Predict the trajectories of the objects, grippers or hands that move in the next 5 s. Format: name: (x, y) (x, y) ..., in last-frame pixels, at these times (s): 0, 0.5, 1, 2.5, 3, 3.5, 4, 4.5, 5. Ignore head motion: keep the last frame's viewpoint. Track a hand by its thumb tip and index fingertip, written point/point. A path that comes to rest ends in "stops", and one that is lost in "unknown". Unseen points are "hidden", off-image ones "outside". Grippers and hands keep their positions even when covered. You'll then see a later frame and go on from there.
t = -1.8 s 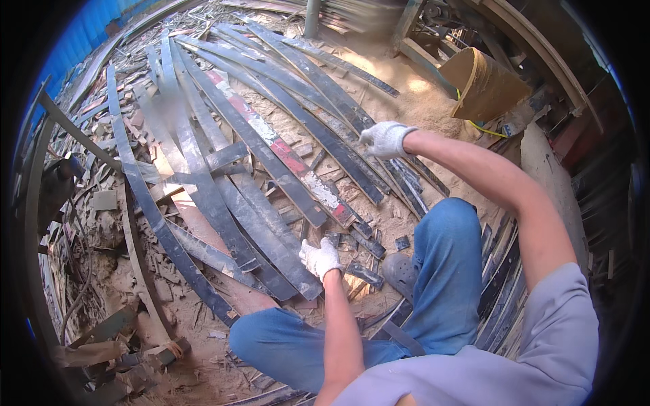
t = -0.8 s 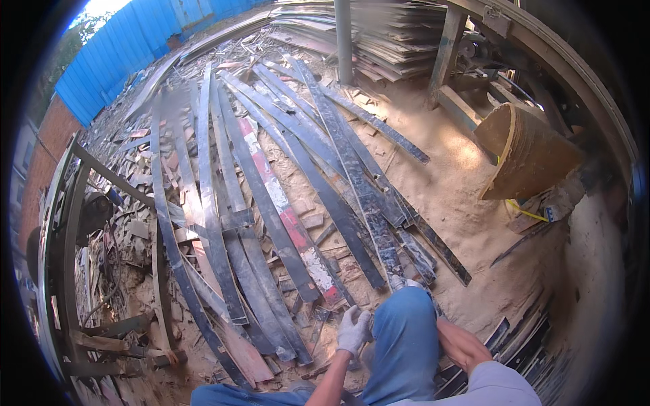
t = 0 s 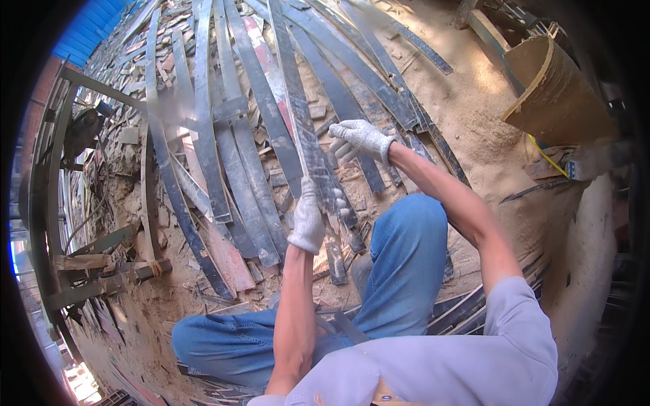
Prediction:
dark speckled plywood strip: (301, 122) (267, 94) (169, 157) (111, 167) (160, 111) stops
blue-gray plywood strip with a hole: (353, 63) (353, 63) (353, 63) (353, 63) (353, 63) (337, 44) (312, 56) (254, 85) (236, 104)
smooth black plywood strip: (333, 91) (333, 91) (333, 91) (333, 91) (333, 91) (333, 91) (333, 91) (333, 91) (325, 80)
left hand: (303, 179)/(330, 182) (275, 312)/(237, 286) (133, 368)/(133, 330) (130, 271)/(139, 252) (165, 212)/(175, 218) (230, 184)/(229, 182) (304, 177)/(309, 180) (263, 173)/(299, 168) (258, 219)/(295, 209)
right hand: (330, 126)/(329, 138) (262, 91)/(265, 98) (161, 314)/(166, 307) (241, 211)/(251, 201) (411, 120)/(414, 116) (386, 122)/(401, 105) (346, 140)/(358, 125) (338, 140)/(346, 129) (368, 191)/(388, 164)

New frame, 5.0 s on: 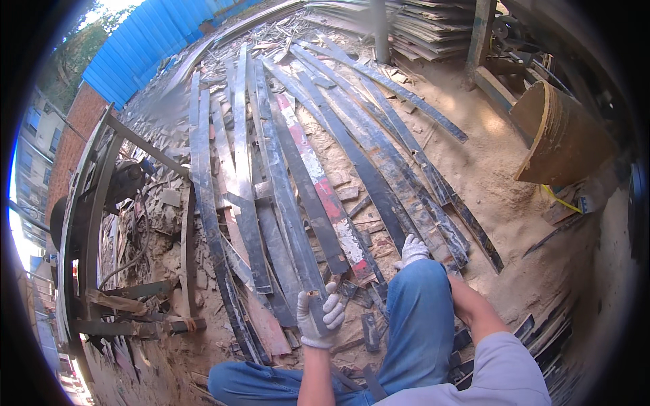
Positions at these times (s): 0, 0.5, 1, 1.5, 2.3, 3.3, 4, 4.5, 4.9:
blue-gray plywood strip with a hole: (281, 188) (296, 191) (281, 187) (296, 190) (292, 186) (296, 179) (314, 166) (301, 150) (301, 150)
smooth black plywood strip: (357, 160) (414, 130) (398, 106) stops
dark plywood strip with orange patches: (391, 173) (391, 173) (391, 173) (414, 198) (384, 176) (354, 172) (350, 175) (141, 112) hidden
left hand: (301, 292)/(335, 284) (323, 300)/(341, 291) (303, 305)/(339, 290) (332, 303)/(349, 289) (329, 303)/(344, 291) (341, 296)/(348, 292) (360, 266)/(330, 265) (329, 175)/(374, 174) (183, 202)/(321, 153)
right hand: (400, 263)/(417, 236) (445, 221)/(461, 202) (428, 255)/(442, 236) (445, 263)/(455, 254) (383, 204)/(399, 190) (390, 208)/(402, 194) (498, 346)/(520, 317) (501, 352)/(520, 320) (535, 373)/(537, 336)

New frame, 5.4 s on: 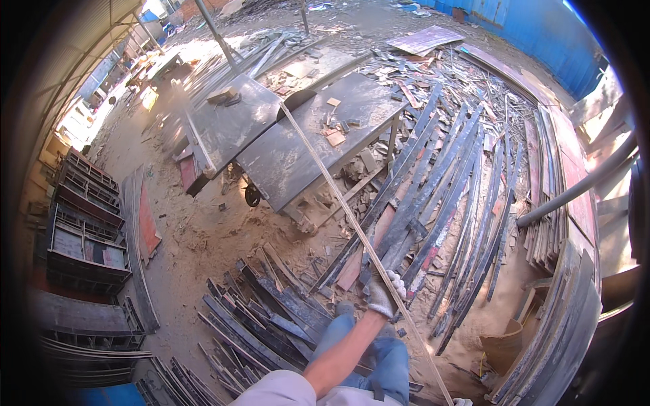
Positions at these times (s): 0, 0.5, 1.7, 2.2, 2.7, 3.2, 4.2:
dark plywood strip with orange patches: (361, 233) (359, 245) (388, 234) (377, 230) (456, 232) (473, 283) (454, 318)
left hand: (372, 264)/(389, 277) (355, 232)/(355, 240) (376, 208)/(372, 214) (368, 209)/(364, 214) (444, 207)/(457, 217) (445, 164)/(478, 184) (312, 303)/(328, 310)
right hand: (450, 399)/(453, 400) (445, 357)/(451, 354) (466, 323)/(469, 323) (464, 324)/(466, 325) (462, 386)/(477, 378) outside/(473, 396) (484, 320)/(477, 316)

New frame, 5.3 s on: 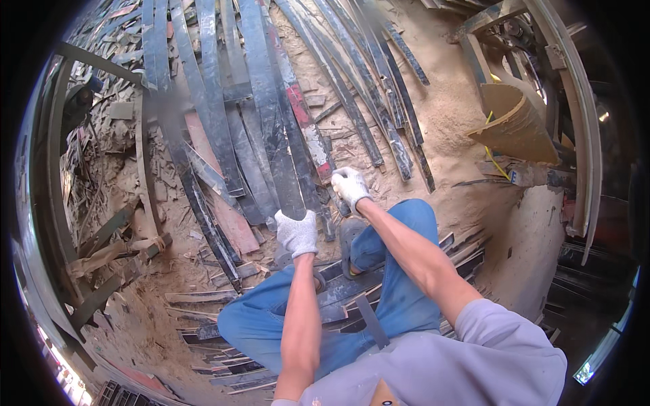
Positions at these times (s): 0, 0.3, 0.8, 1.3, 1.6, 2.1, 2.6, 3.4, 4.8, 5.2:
blue-gray plywood strip with a hole: (266, 101) (272, 108) (279, 113) (234, 100) (231, 101) (257, 96) (215, 84) (266, 93) (267, 90) (285, 94)
dark plywood strip with orange patches: (270, 117) (267, 110) (257, 110) (228, 102) (244, 114) (254, 104) (229, 93) (258, 94) (258, 88) (269, 91)
dark gray plywood strip: (291, 127) (289, 126) (292, 99) (298, 90) (302, 117) (329, 142) (340, 160) (381, 162) (334, 107) (341, 103)
red and white plywood strip: (296, 99) (296, 99) (296, 99) (304, 82) (313, 92) stops
dark plywood strip with white scuffs: (371, 96) (371, 96) (371, 96) (371, 96) (371, 96) (371, 96) (371, 96) (371, 96) (366, 78) (386, 80)
left hand: (305, 214)/(287, 213) (303, 217)/(286, 216) (287, 229)/(294, 216) (206, 242)/(242, 202) (217, 200)/(252, 180) (270, 193)/(285, 174) (204, 205)/(218, 176) (298, 195)/(303, 183) (270, 193)/(294, 180) (274, 191)/(297, 180)
right hand: (329, 174)/(329, 173) (306, 206)/(317, 206) (293, 170)/(304, 160) (324, 150)/(342, 135) (288, 156)/(311, 133) (316, 159)/(306, 159) (328, 225)/(328, 216) (329, 219)/(340, 199) (382, 156)/(401, 141) (403, 153)/(415, 147)

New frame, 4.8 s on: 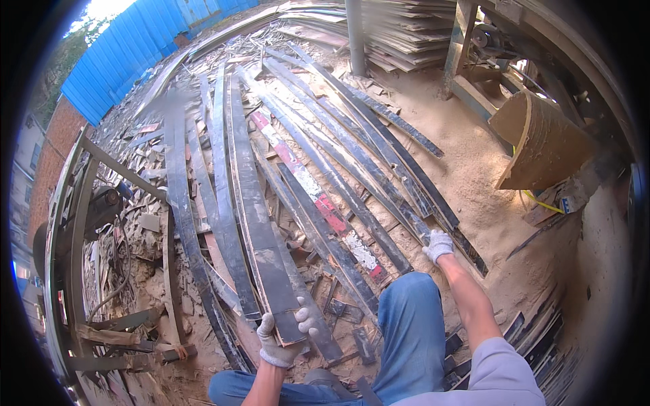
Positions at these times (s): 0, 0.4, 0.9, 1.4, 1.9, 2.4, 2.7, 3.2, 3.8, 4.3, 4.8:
blue-gray plywood strip with a hole: (243, 203) (257, 205) (263, 193) (257, 204) (277, 219) (277, 239) (277, 232) (180, 242) hidden hidden hidden
dark plywood strip with orange patches: (240, 203) (253, 204) (259, 193) (261, 203) (283, 218) (283, 238) (282, 231) (186, 239) hidden hidden hidden
dark gray plywood strip: (251, 198) (288, 196) (293, 191) (254, 215) (274, 266) (244, 281) (203, 262) hidden hidden hidden hidden
dark plywood strip with white scuffs: (371, 171) (387, 165) (392, 185) (392, 185) (392, 185) (392, 185) (392, 185) (392, 185) hidden hidden hidden
dark plywood strip with a white edge: (350, 167) (350, 167) (370, 190) (348, 173) (327, 204) (305, 231) (293, 229) (92, 204) hidden hidden hidden
left hand: (264, 315)/(299, 300) (270, 312)/(303, 300) (281, 311)/(310, 299) (309, 304)/(324, 296) (324, 289)/(341, 286) (320, 296)/(328, 287) (328, 304)/(334, 296) unknown
right hand: (417, 253)/(434, 229) (439, 242)/(450, 230) (414, 266)/(421, 259) (424, 257)/(424, 245) (351, 272)/(355, 241) (310, 274)/(326, 248) (303, 280)/(319, 251) (260, 207)/(218, 245) unknown

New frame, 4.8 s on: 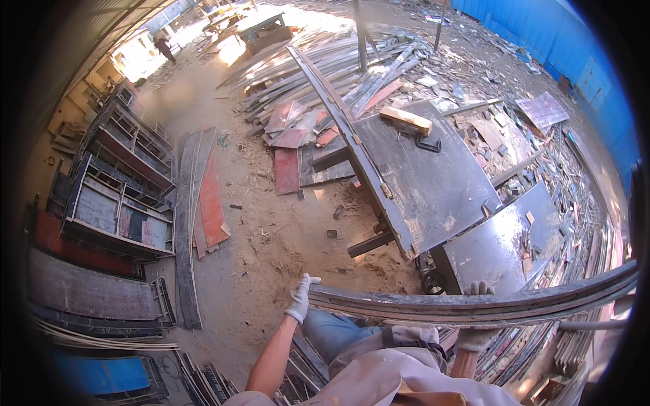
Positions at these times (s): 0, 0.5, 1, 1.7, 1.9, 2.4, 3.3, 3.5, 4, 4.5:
blue-gray plywood strip with a hole: (462, 299) (379, 239) (352, 179) (357, 121) (349, 93) (331, 82) stops
dark plywood strip with orange patches: (462, 307) (377, 244) (348, 182) (353, 122) (346, 93) (329, 82) stops
dark gray plywood strip: (462, 314) (375, 250) (345, 184) (350, 123) (344, 94) (327, 83) stops
dark plywood strip with a white edge: (462, 321) (371, 257) (341, 188) (346, 124) (341, 95) (324, 83) stops
left hand: (305, 275)/(319, 281) (243, 181)/(256, 194) (267, 99)/(270, 105) (319, 53)/(318, 57) (322, 57)/(321, 61) (327, 67)/(326, 72) stops
right hand: (506, 305)/(493, 289) (402, 248)/(385, 221) (348, 187)/(346, 160) (346, 122)/(350, 113) (337, 90)/(345, 97) (345, 106)/(352, 102) (339, 98)/(348, 96) (341, 100)/(349, 99) stops

